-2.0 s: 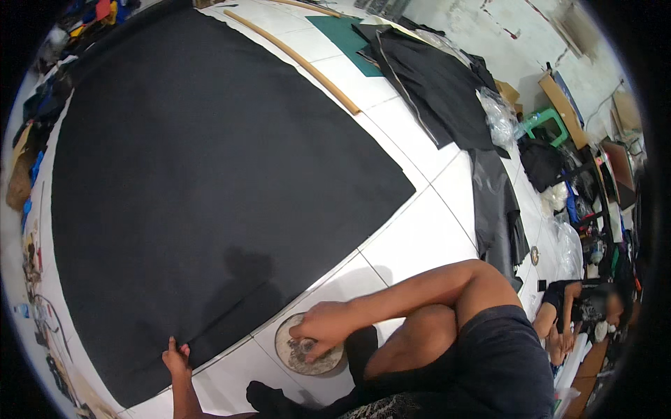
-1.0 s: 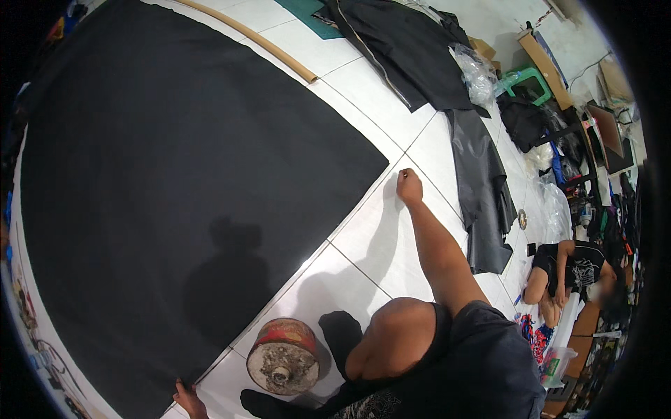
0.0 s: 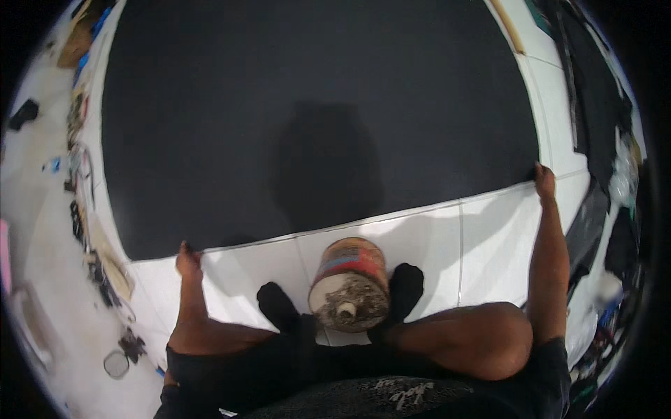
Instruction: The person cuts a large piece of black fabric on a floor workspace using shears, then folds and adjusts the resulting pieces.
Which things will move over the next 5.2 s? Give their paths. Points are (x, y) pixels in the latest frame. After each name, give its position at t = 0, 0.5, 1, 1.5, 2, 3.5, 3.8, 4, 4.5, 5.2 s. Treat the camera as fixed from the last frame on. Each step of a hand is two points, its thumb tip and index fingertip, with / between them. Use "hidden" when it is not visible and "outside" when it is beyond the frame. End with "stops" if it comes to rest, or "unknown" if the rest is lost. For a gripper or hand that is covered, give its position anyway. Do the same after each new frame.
large black fabric sheet: (315, 105) (274, 107) (228, 109) (262, 97) (274, 60) (245, 10) stops
red cement-filled can weight: (349, 286) (349, 286) (352, 285) (349, 213) (349, 197) (358, 190) stops
left hand: (183, 239)/(188, 243) (189, 238)/(189, 251) (193, 235)/(193, 247) (191, 237)/(192, 247) (190, 245)/(187, 257) unknown
right hand: (539, 161)/(542, 164) (377, 299)/(371, 270) (369, 308)/(368, 289) (357, 232)/(372, 214) (345, 214)/(362, 188) unknown

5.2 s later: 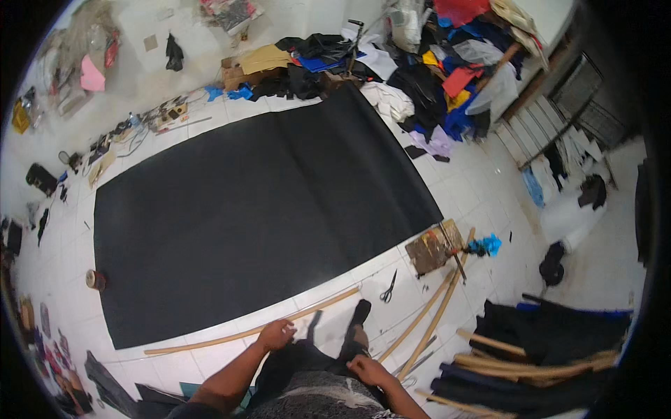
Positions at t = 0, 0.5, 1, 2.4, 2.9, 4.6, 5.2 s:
large black fabric sheet: (231, 215) (231, 215) (311, 227) (294, 240) (291, 236) (288, 246) (248, 243)
left hand: (295, 333)/(291, 327) (326, 368)/(325, 369) (298, 311)/(295, 305) (293, 301)/(288, 291) (301, 294)/(296, 283) (290, 295)/(280, 291) (302, 293)/(295, 287)
right hand: (348, 370)/(353, 369) (393, 336)/(396, 340) (385, 248)/(397, 250) (388, 233)/(387, 233) (385, 241)/(388, 243) (381, 247)/(385, 252) (341, 274)/(339, 266)

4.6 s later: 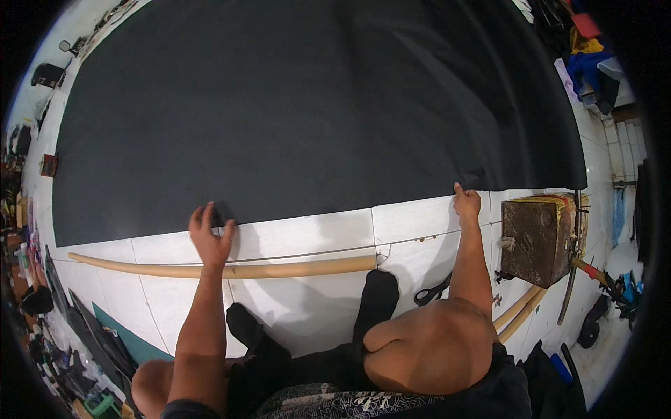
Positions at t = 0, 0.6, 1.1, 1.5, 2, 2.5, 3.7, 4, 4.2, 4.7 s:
large black fabric sheet: (257, 115) (158, 104) stops
long cardboard tube: (231, 271) (231, 271) (189, 271) (176, 207) (186, 176) (178, 76) (216, 51) (138, 168) (138, 198) (162, 65)
left hand: (226, 222)/(205, 207) (252, 225)/(241, 206) (188, 261)/(184, 275) (190, 191)/(184, 206) (199, 195)/(177, 194) (199, 200)/(177, 199) (198, 199)/(176, 199) (202, 198)/(179, 198) stops
right hand: (455, 182)/(459, 195) (352, 211)/(354, 190) (345, 215)/(351, 192) (336, 203)/(351, 192) (343, 201)/(342, 175) (239, 86)/(240, 71) (309, 112)/(311, 87) (207, 168)/(196, 148) (190, 184)/(175, 168) (207, 81)/(212, 66)

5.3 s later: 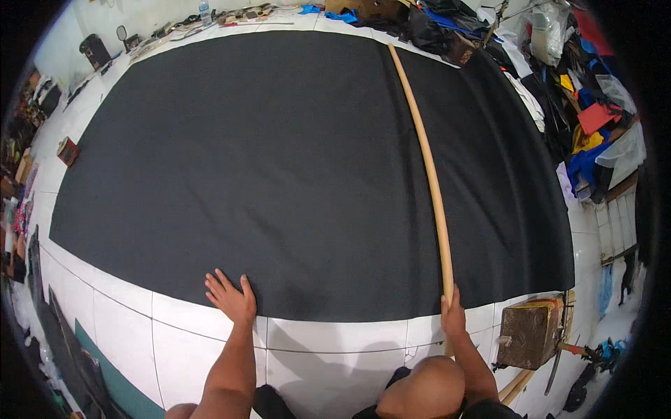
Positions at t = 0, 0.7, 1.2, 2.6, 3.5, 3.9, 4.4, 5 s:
large black fabric sheet: (262, 168) (262, 168) (262, 168) (282, 200) (274, 191) (276, 187) (272, 184) (272, 174)
long cardboard tube: (433, 183) (241, 318) (244, 365) stops
black tailor's shears: hidden (475, 365) (475, 365) (436, 347) (424, 345) (432, 325) (438, 305) (447, 283)
left hand: (243, 278)/(216, 270) (232, 324)/(226, 332) (225, 331)/(201, 325) (394, 322)/(396, 311) (393, 319)/(394, 316) (394, 320)/(396, 317) (386, 326)/(393, 312) (383, 332)/(392, 313)
right hand: (445, 299)/(457, 285) (345, 361)/(334, 341) (420, 361)/(425, 363) (400, 366)/(397, 374) (386, 363)/(389, 369) (390, 343)/(392, 351) (393, 322)/(393, 331) (401, 293)/(396, 311)

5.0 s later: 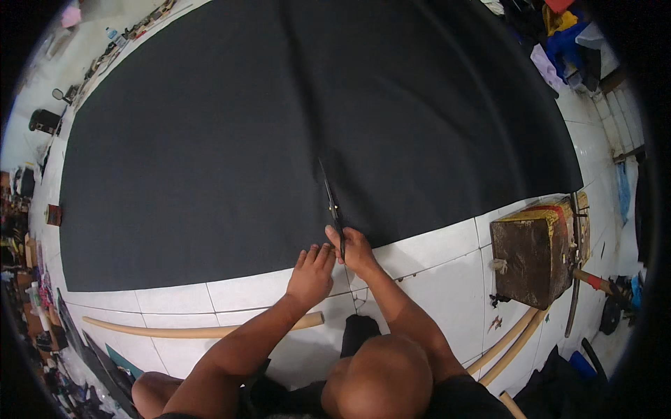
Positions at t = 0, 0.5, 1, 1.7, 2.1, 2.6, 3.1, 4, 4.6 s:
large black fabric sheet: (199, 147) (195, 146) (200, 137) (197, 131) (194, 135) (190, 153) stops
black tailor's shears: (333, 209) (329, 190) (321, 156) (308, 113) (299, 88) (296, 78) (294, 64) (283, 15) (282, 18)
left hand: (326, 275)/(331, 251) (326, 277)/(332, 252) (331, 281)/(332, 252) (343, 280)/(344, 251) (343, 281)/(343, 252) (299, 129)/(279, 106) (305, 142)/(286, 123) (314, 161)/(292, 143) (269, 35)/(253, 30)
right hand: (328, 227)/(336, 248) (324, 204)/(333, 225) (313, 170)/(324, 191) (301, 125)/(311, 146) (292, 98)/(301, 117) (290, 86)/(296, 104) (292, 76)/(297, 94) (278, 21)/(285, 34) (278, 27)/(286, 38)

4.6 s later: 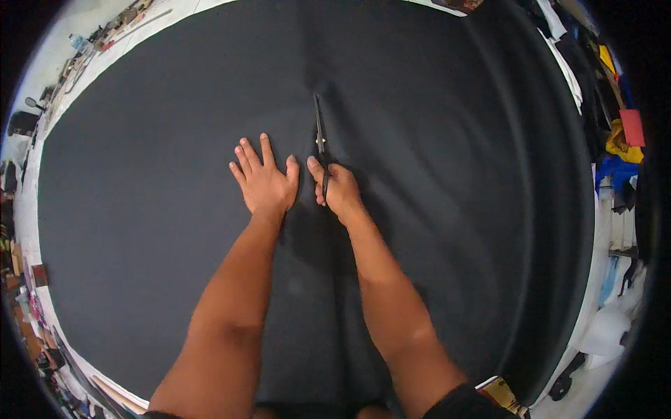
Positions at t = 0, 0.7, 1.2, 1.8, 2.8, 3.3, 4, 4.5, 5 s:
black fabric roll with loose end: hidden hidden hidden (457, 178) (457, 178) (457, 178) (457, 178) (524, 294) (621, 280)
black tailor's shears: (321, 145) (314, 35) outside (382, 113) (435, 352) outside outside stops
left hand: (289, 158)/(260, 135) (294, 184)/(265, 157) (300, 193)/(270, 166) (299, 193)/(268, 167) (257, 401)/(257, 391) outside outside outside (605, 355)/(549, 341)
right hand: (309, 160)/(320, 183) (303, 72)/(311, 97) (299, 25)/(305, 46) (358, 150)/(371, 147) (401, 346)/(416, 330) outside/(391, 418) (361, 408)/(378, 395) (476, 405)/(462, 397) unknown

